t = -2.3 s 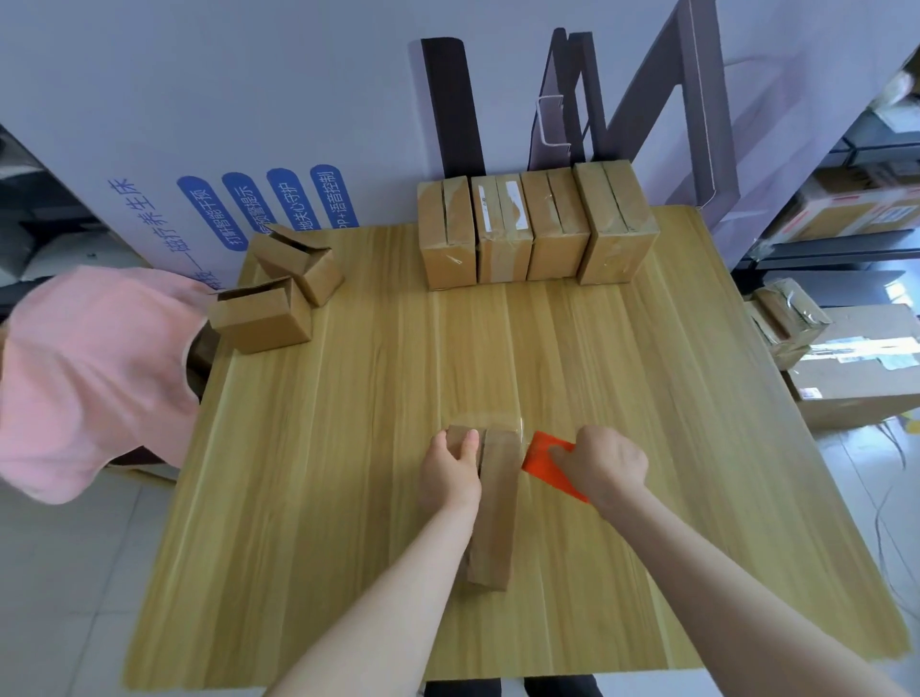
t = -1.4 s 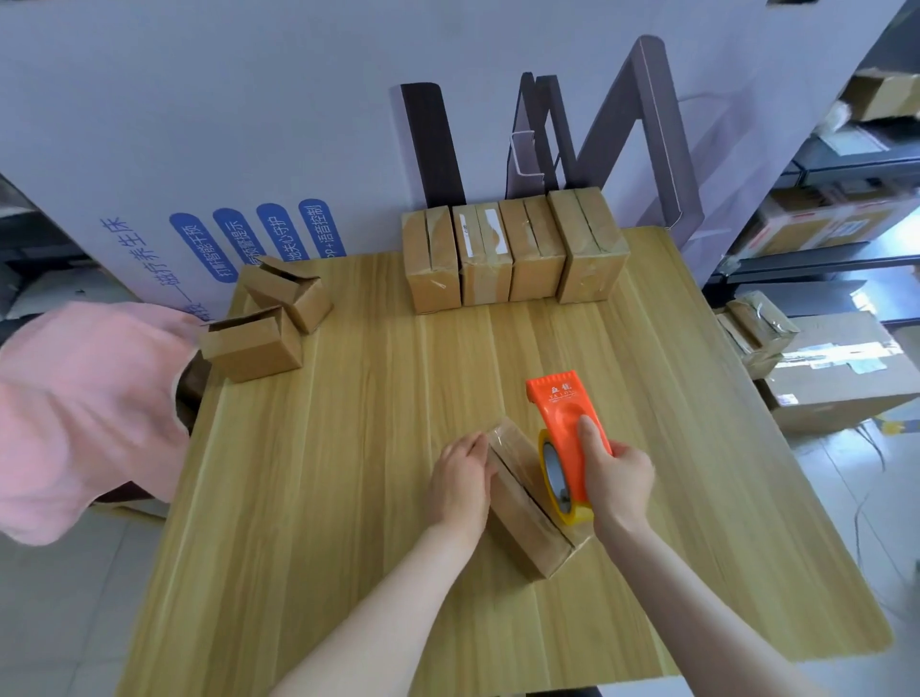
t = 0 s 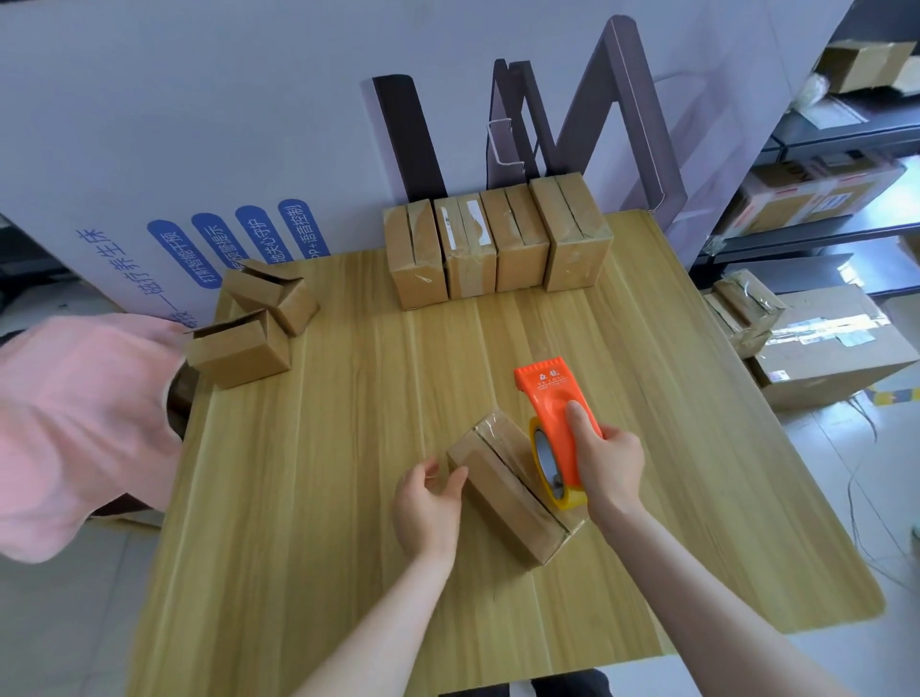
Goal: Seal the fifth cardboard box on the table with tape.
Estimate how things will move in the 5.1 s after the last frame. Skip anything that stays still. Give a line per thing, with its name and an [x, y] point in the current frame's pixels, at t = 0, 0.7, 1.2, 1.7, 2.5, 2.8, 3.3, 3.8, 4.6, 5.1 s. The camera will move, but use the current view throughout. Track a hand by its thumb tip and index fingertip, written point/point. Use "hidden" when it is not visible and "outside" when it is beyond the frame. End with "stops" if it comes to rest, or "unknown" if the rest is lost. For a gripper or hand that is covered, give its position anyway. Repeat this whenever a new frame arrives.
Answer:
orange tape dispenser: [558, 427] [553, 429] [575, 411] [534, 439] [467, 429] [465, 423] [576, 471] [569, 479] [528, 452] [552, 424]
long cardboard box: [512, 489] [513, 496] [522, 520] [438, 511] [438, 511] [438, 511] [438, 511] [438, 511] [450, 517] [485, 499]
left hand: [464, 467]/[436, 462] [456, 464]/[439, 437] [516, 471]/[513, 434] [422, 459]/[404, 441] [404, 359]/[406, 375] [405, 372]/[400, 367] [406, 375]/[404, 375] [431, 418]/[425, 419] [443, 435]/[430, 453] [431, 447]/[437, 464]
right hand: [574, 402]/[578, 448] [566, 404]/[565, 447] [595, 395]/[587, 438] [546, 423]/[553, 458] [474, 424]/[501, 439] [470, 413]/[494, 436] [582, 461]/[594, 481] [568, 460]/[591, 480] [533, 430]/[562, 444] [566, 400]/[582, 451]

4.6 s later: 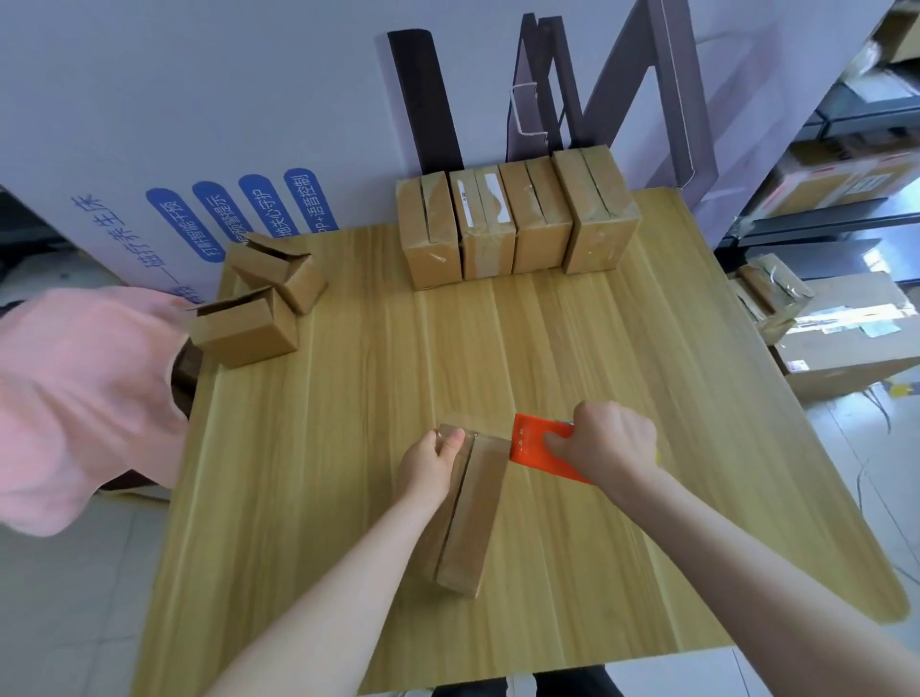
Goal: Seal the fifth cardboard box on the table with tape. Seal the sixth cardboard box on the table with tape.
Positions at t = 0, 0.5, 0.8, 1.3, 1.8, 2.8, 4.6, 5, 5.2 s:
orange tape dispenser: [551, 447] [578, 419] [553, 443] [570, 439] [567, 442] [559, 442] hidden hidden hidden
long cardboard box: [466, 510] [502, 493] [507, 494] [515, 501] [513, 503] [504, 497] hidden hidden [373, 233]
left hand: [459, 425]/[444, 442] [446, 437]/[452, 454] [452, 451]/[455, 455] [481, 441]/[481, 408] [480, 444]/[501, 426] [445, 450]/[436, 438] unknown
right hand: [556, 424]/[588, 441] [594, 395]/[609, 448] [571, 425]/[571, 474] [595, 413]/[586, 459] [593, 416]/[581, 460] [580, 415]/[577, 459] unknown

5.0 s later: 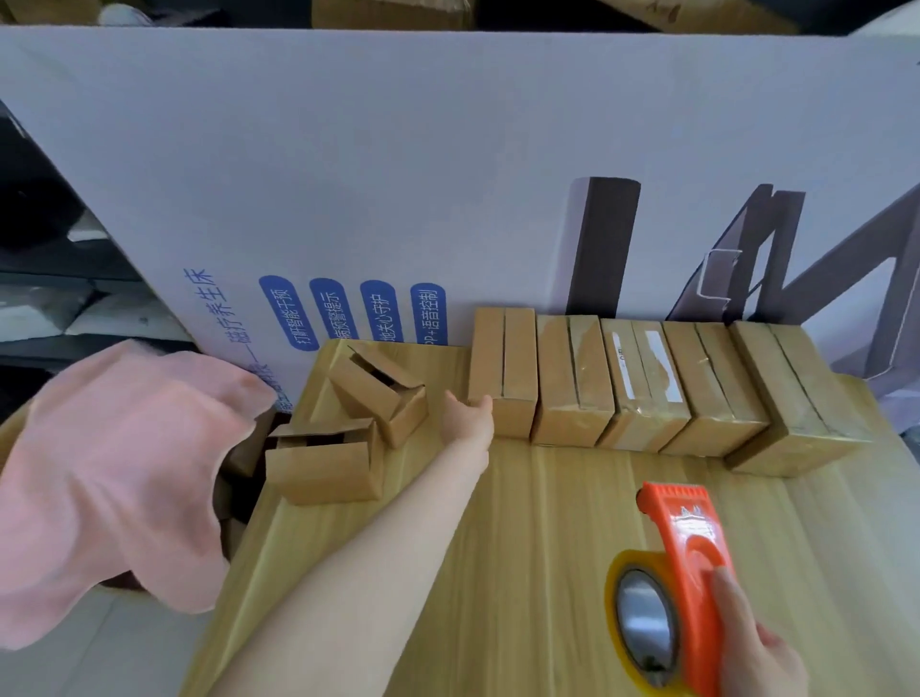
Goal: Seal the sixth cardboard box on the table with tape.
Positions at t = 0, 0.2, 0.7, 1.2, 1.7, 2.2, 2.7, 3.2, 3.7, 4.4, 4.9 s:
orange tape dispenser: hidden hidden [612, 599] outside outside outside outside outside outside outside outside
small cardboard box: [325, 461] [325, 461] [343, 477] [540, 692] outside stops

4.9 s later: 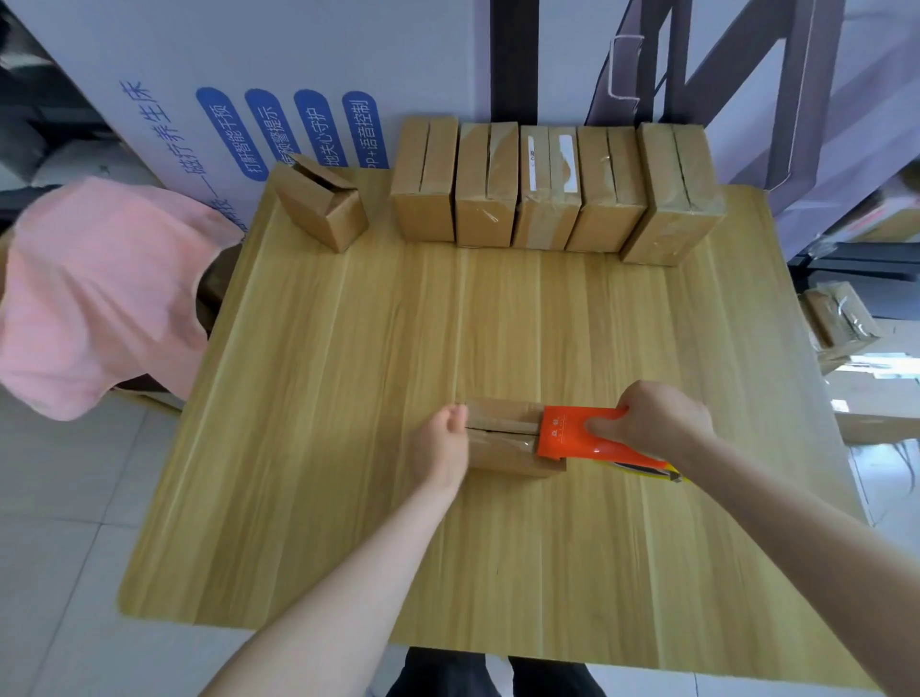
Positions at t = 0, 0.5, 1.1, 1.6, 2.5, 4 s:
orange tape dispenser: [597, 438] [605, 444] [658, 452] [624, 435] [653, 444] [690, 479]
small cardboard box: [507, 437] [526, 440] [526, 438] [528, 440] [493, 488] [493, 488]
left hand: [461, 408]/[454, 407] [530, 390]/[527, 398] [531, 389]/[517, 419] [533, 389]/[520, 418] [548, 375]/[564, 392] [479, 342]/[473, 336]
right hand: [591, 416]/[627, 425] [600, 427]/[631, 444] [657, 439]/[683, 454] [599, 404]/[629, 408] [670, 433]/[672, 448] [708, 479]/[713, 494]

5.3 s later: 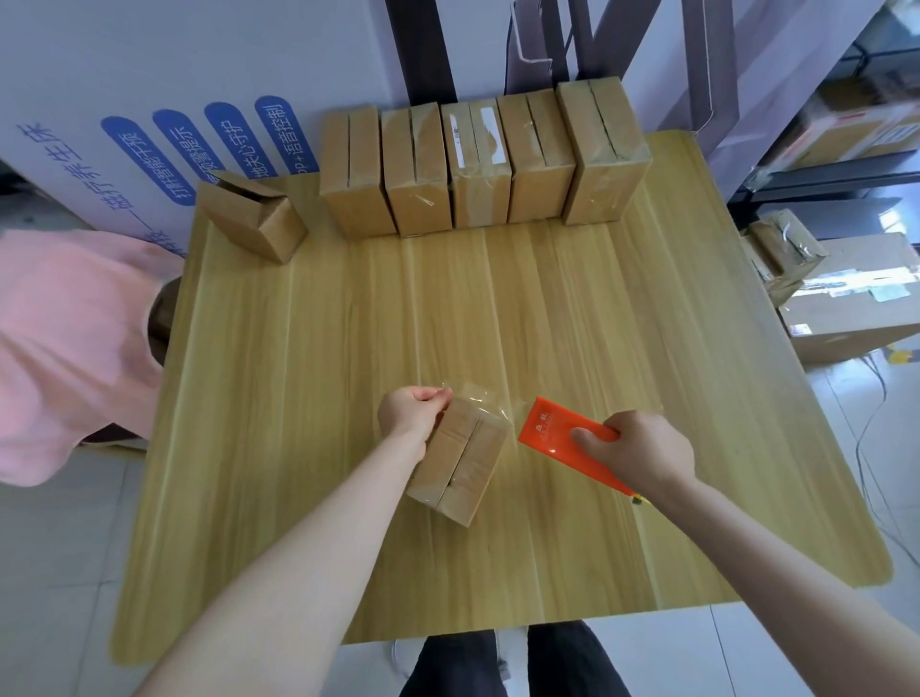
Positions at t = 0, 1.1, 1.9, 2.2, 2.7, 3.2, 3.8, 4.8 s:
orange tape dispenser: [575, 446] [536, 419] [511, 403] [516, 404] [519, 400] [506, 404] [514, 402] [544, 389]
small cardboard box: [459, 460] [460, 467] [466, 446] [471, 446] [474, 447] [470, 448] [466, 438] [471, 465]
left hand: [450, 390]/[444, 395] [445, 404]/[444, 441] [435, 410]/[427, 423] [449, 415]/[449, 388] [460, 406]/[470, 387] [442, 428]/[443, 401] [443, 421]/[437, 415] [458, 437]/[437, 383]
right hand: [580, 426]/[606, 451] [532, 391]/[549, 405] [527, 381]/[537, 428] [532, 383]/[538, 428] [535, 374]/[539, 417] [520, 385]/[533, 428] [525, 381]/[534, 424] [565, 372]/[562, 419]

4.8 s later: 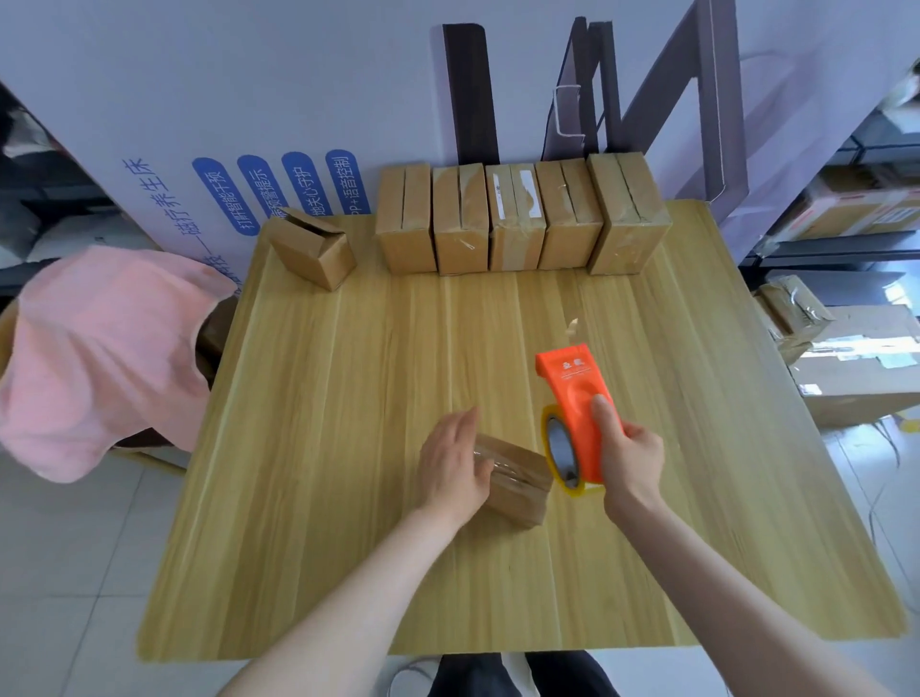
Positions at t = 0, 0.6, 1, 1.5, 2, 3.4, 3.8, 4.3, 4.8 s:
orange tape dispenser: [576, 414] [589, 436] [570, 425] [682, 458] [637, 419] [637, 484] [600, 475] [563, 463] [552, 449]
small cardboard box: [506, 480] [491, 490] stops
left hand: [491, 457]/[474, 405] [486, 392]/[487, 406] [500, 359]/[503, 371] [278, 336]/[293, 349] [525, 335]/[552, 378] [459, 404]/[458, 409] [464, 424]/[461, 430] [463, 418]/[443, 411] [482, 434]/[461, 433]
right hand: [596, 400]/[592, 442] [603, 422]/[608, 454] [581, 413]/[592, 438] [686, 440]/[702, 477] [654, 397]/[653, 431] [640, 463]/[666, 491] [601, 458]/[630, 478] [566, 447]/[597, 469] [552, 428]/[573, 439]

